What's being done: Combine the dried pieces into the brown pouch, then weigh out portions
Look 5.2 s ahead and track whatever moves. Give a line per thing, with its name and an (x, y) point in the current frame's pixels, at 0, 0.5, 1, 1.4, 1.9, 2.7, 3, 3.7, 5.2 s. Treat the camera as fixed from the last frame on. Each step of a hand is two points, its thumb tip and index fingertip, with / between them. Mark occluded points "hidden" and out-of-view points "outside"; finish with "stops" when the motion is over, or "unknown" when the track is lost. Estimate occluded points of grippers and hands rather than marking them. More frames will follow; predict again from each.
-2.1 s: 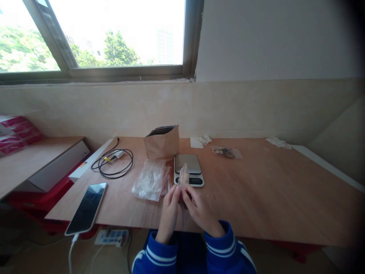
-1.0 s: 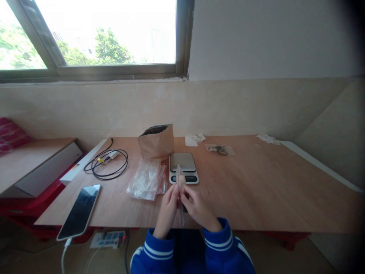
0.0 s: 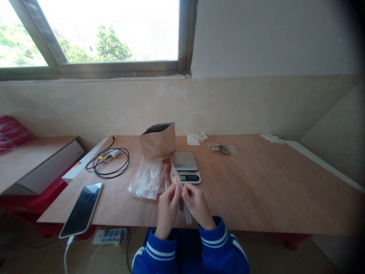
clear zip bag with red seal: (180, 190) (189, 190) (188, 188) (181, 186) (184, 191) (184, 193) (175, 187) (151, 175) (154, 177)
handful of pale dried slices: hidden hidden (182, 177) (171, 176) (176, 177) (183, 182) (190, 182) (194, 186) hidden
handful of dark and tan dried pieces: hidden (188, 198) (184, 193) (175, 199) (178, 203) (179, 204) (171, 197) (149, 183) (152, 185)
left hand: (181, 188)/(180, 199) (170, 187)/(167, 200) (175, 183)/(187, 184) (167, 182)/(177, 177) (170, 186)/(173, 179) (173, 186)/(176, 181) (165, 184)/(171, 178) (148, 179)/(149, 172) (149, 179)/(153, 173)
right hand: (181, 188)/(185, 199) (209, 179)/(211, 191) (206, 182)/(202, 191) (196, 181)/(198, 185) (192, 188)/(187, 179) (184, 191)/(187, 177) (188, 188)/(193, 175) (200, 178)/(192, 182) (160, 147)/(155, 150)

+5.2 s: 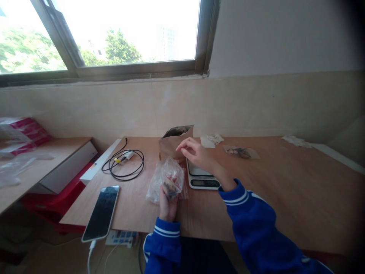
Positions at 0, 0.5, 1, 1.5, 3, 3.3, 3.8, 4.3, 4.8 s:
handful of dark and tan dried pieces: (170, 189) (175, 188) (175, 189) (175, 187) (187, 143) (184, 129) (181, 129) hidden hidden
left hand: (167, 182)/(171, 176) (169, 186)/(172, 179) (174, 188)/(174, 177) (175, 188)/(172, 173) (169, 186)/(167, 175) stops
right hand: (183, 150)/(177, 152) (176, 180)/(178, 183) (176, 192)/(172, 179) (179, 192)/(170, 183) (188, 144)/(183, 134) (184, 132)/(181, 119) (181, 132)/(179, 120) (180, 139)/(171, 137) (183, 139)/(176, 136)

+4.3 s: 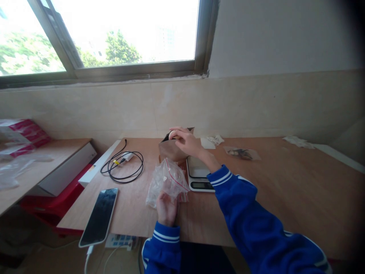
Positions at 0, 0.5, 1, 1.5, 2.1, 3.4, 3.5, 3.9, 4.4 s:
clear zip bag with red seal: (172, 180) (172, 179) (181, 186) (197, 192) (194, 191) (182, 189) stops
clear zip bag with red seal: (242, 154) (242, 154) (242, 154) (242, 154) (242, 154) (240, 160) (242, 166) (216, 198) (208, 206)
left hand: (167, 188)/(166, 177) (168, 188)/(168, 178) (174, 189)/(175, 180) (180, 194)/(183, 186) (172, 181)/(174, 187) (181, 189)/(177, 176) (190, 191)/(185, 176) (211, 202)/(208, 202) (211, 199)/(208, 204)
right hand: (180, 141)/(170, 138) (182, 141)/(175, 137) (192, 173)/(190, 165) (206, 169)/(201, 168) (216, 170)/(209, 170) (249, 162)/(246, 160) (255, 168)/(251, 165) (233, 186)/(227, 181) (209, 194)/(208, 198)

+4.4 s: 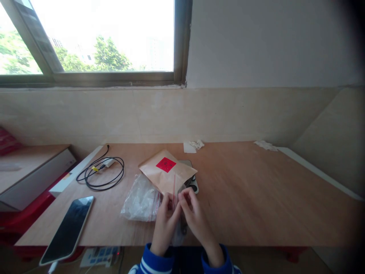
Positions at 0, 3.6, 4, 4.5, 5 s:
brown paper pouch: (167, 170) (143, 147) (138, 145) stops
clear zip bag with red seal: (179, 209) hidden (148, 185) (151, 190) (149, 187)
handful of dark dried pieces: hidden hidden (147, 191) (152, 196) (150, 182)
right hand: (179, 197)/(180, 201) (154, 135)/(151, 136) (155, 141)/(152, 137) (146, 197)/(144, 185) (148, 187)/(144, 182)

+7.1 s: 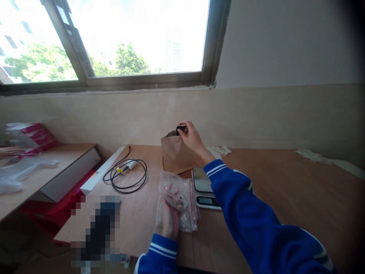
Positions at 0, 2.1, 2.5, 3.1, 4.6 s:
brown paper pouch: (178, 153) (178, 153) (178, 153) (178, 153) (184, 161)
left hand: (166, 194)/(170, 186) (168, 193)/(173, 187) (167, 194)/(169, 189) (171, 195)/(172, 189) (168, 196)/(169, 193)
right hand: (179, 130)/(179, 125) (181, 197)/(179, 195) (178, 195)/(179, 191) (179, 193)/(175, 191) (204, 151)/(196, 149)

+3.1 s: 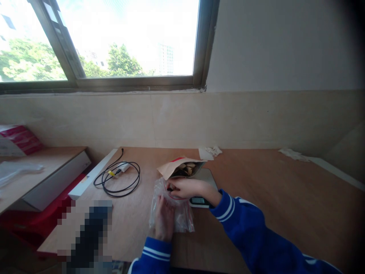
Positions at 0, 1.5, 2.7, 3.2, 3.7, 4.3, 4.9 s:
brown paper pouch: (181, 167) (177, 163) (173, 159) (168, 158) (166, 156) (164, 153) (164, 153)
clear zip bag with red seal: (167, 199) (166, 201) (165, 203) (166, 203) (165, 202) (170, 198) (174, 192)
right hand: (173, 194)/(169, 192) (196, 152)/(189, 150) (182, 150)/(178, 134) (170, 150)/(170, 142) unknown

